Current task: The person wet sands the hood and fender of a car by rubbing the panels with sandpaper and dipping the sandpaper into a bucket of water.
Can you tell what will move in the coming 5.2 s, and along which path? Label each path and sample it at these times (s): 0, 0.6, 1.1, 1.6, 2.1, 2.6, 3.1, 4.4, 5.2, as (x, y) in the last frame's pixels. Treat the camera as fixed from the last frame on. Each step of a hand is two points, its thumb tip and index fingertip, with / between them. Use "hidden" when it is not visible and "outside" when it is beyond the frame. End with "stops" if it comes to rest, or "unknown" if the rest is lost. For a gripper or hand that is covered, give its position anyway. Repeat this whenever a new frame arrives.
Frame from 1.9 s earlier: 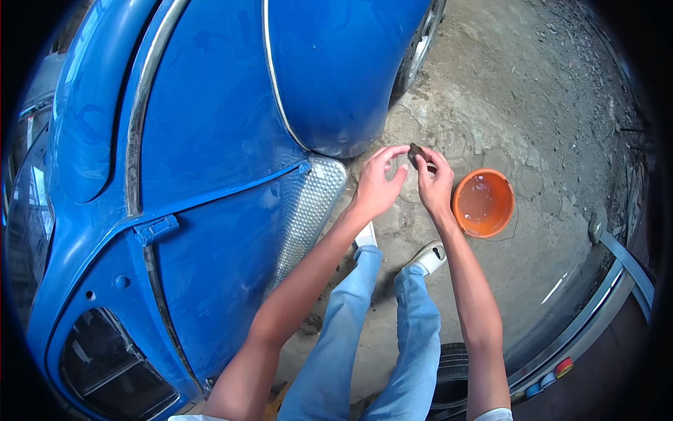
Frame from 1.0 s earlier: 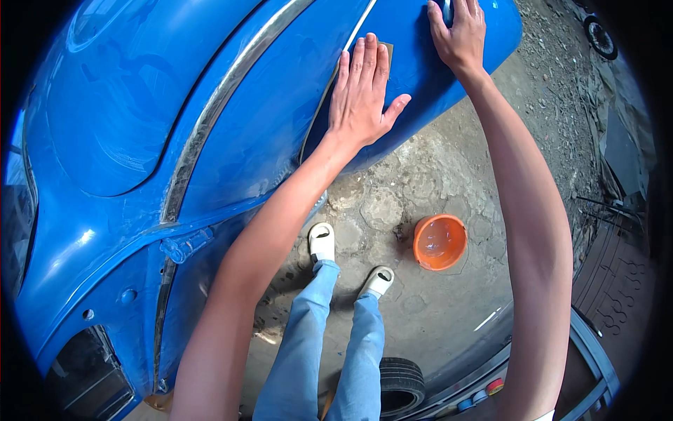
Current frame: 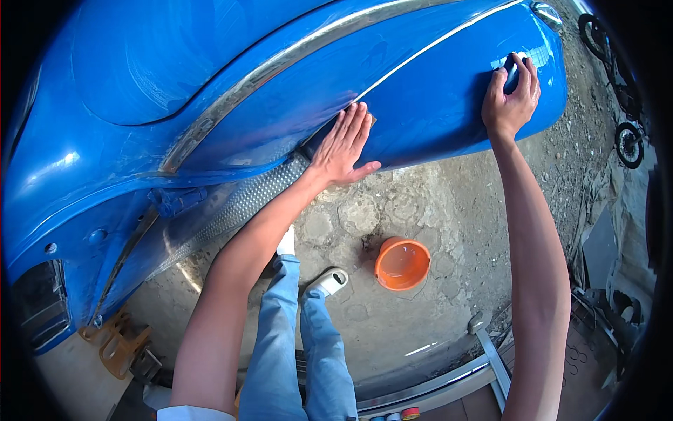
folded olive-gray sandpaper: (368, 119) (361, 126) (351, 118) (409, 122) (435, 119) (469, 143) (501, 101) (486, 103) (478, 156)
left hand: (381, 165)/(367, 111) (368, 165)/(362, 117) (313, 170)/(319, 140) (380, 143)/(396, 124) (488, 51)/(500, 52) (480, 54)/(489, 58) (478, 57)/(484, 58) (484, 54)/(494, 53) (477, 62)/(483, 58)
right hand: (500, 67)/(513, 53) (501, 70)/(513, 55) (368, 117)/(374, 81) (367, 134)/(398, 102) (410, 123)/(445, 111) (462, 145)/(476, 137) (485, 105)/(502, 90) (458, 102)/(481, 88) (477, 151)/(481, 153)

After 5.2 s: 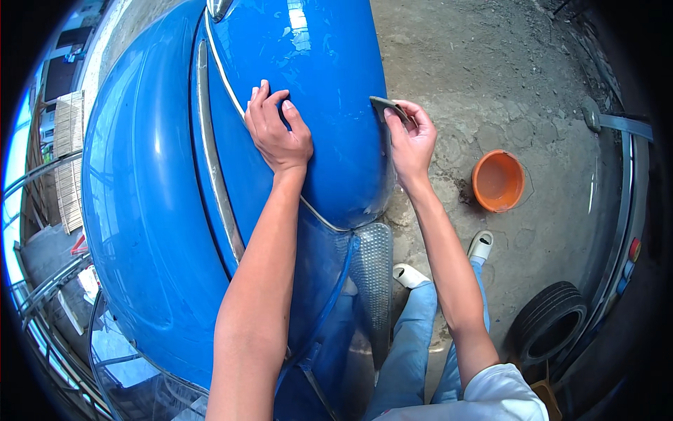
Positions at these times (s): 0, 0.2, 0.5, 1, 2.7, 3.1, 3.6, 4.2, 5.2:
folded olive-gray sandpaper: (390, 109) (396, 93) (373, 64) (368, 155) (369, 178) (378, 70) hidden hidden hidden
left hand: (286, 104)/(283, 93) (287, 104)/(282, 93) (284, 101)/(278, 89) (278, 107)/(271, 95) (287, 98)/(279, 88) (276, 98)/(269, 83) (324, 143)/(295, 116) (327, 148)/(296, 120) (318, 148)/(302, 124)
right hand: (383, 110)/(387, 104) (401, 98)/(409, 84) (380, 80)/(374, 64) (358, 172)/(359, 152) (359, 200)/(347, 182) (362, 93)/(356, 64) (380, 179)/(379, 162) (395, 189)/(391, 176) (363, 168)/(349, 156)

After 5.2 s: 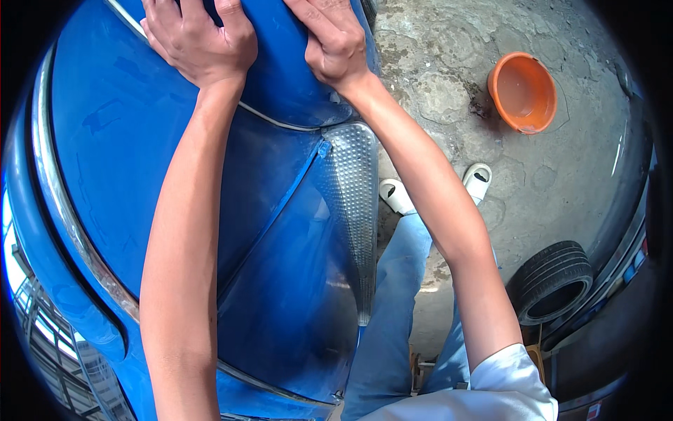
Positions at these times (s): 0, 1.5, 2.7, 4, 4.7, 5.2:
folded olive-gray sandpaper: hidden (290, 96) (320, 46) hidden (365, 63) (370, 70)
left hand: outside (368, 163)/(352, 144) (284, 24)/outside (292, 29)/outside (292, 27)/outside (297, 25)/outside
right hand: (316, 23)/outside (337, 94)/(299, 102) (302, 88)/(307, 50) (374, 55)/(376, 45) (349, 71)/(367, 59) (346, 89)/(368, 76)

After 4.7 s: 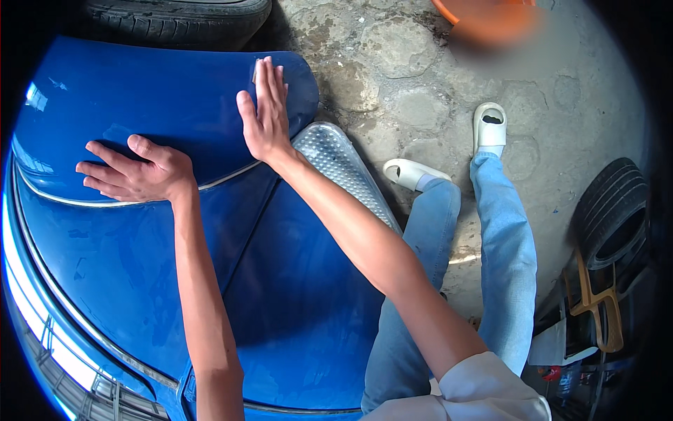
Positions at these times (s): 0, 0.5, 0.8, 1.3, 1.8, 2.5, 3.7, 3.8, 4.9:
folded olive-gray sandpaper: (258, 73) (262, 78) (265, 81) (284, 88) (236, 118) (224, 131) (242, 110) (258, 105) outside
left hand: (132, 132)/(91, 138) (132, 129)/(94, 132) (133, 126)/(94, 128) (135, 125)/(97, 127) (130, 133)/(96, 130) (129, 135)/(93, 131) (289, 183)/(294, 162) (291, 167)/(296, 147) (480, 6)/outside
right hand: (238, 97)/(265, 63) (254, 111)/(284, 76) (242, 155)/(246, 93) (260, 108)/(294, 70) (235, 166)/(245, 95) (189, 108)/(180, 45) (232, 109)/(238, 95) (253, 97)/(261, 90) (489, 5)/outside

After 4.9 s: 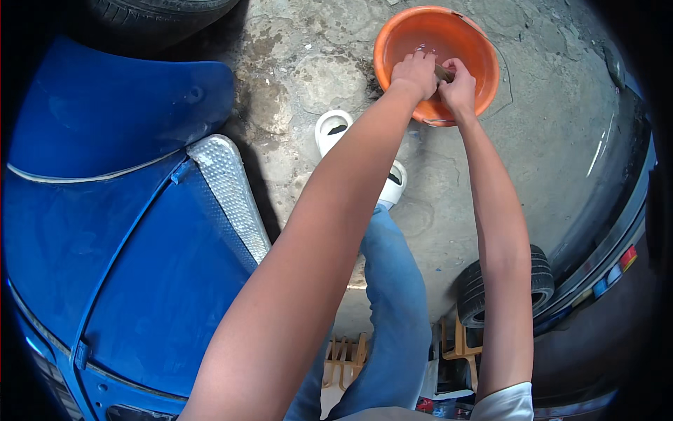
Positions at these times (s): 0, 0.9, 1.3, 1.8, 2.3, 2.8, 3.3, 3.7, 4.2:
folded olive-gray sandpaper: (444, 73) (270, 96) (228, 119) (304, 138) (228, 210) (221, 168) (267, 162) (222, 132) hidden
left hand: (430, 76)/(428, 59) (234, 85)/(263, 79) (231, 132)/(229, 128) (288, 153)/(300, 153) (228, 219)/(229, 197) (209, 172)/(218, 151) (258, 162)/(272, 159) (210, 131)/(216, 130) (184, 133)/(201, 131)
right hand: (442, 78)/(443, 65) (274, 102)/(275, 93) (230, 109)/(231, 102) (298, 132)/(287, 117) (234, 204)/(214, 214) (225, 119)/(166, 165) (193, 133)/(180, 165) (104, 133)/(120, 152) (122, 145)/(139, 161)

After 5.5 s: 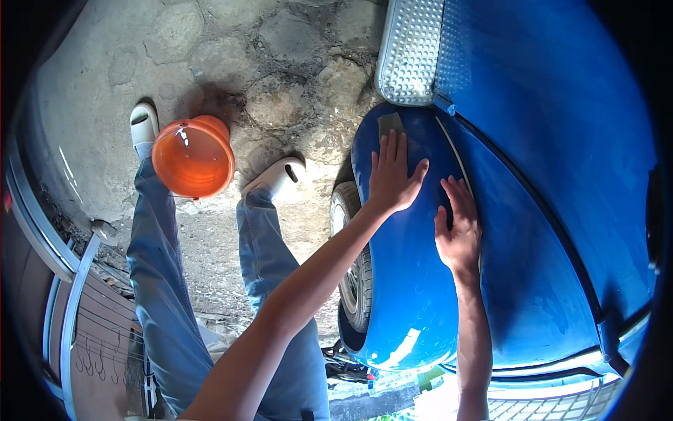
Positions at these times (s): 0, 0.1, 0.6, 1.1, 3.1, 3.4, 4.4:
folded olive-gray sandpaper: (390, 126) (354, 114) (365, 138) (356, 160) hidden (404, 131) (449, 118)
left hand: (423, 149)/(392, 122) (397, 128)/(363, 113) (388, 147)/(362, 129) (372, 172)/(357, 157) (436, 178)/(411, 140) (408, 140)/(407, 131) (460, 96)/(464, 105)

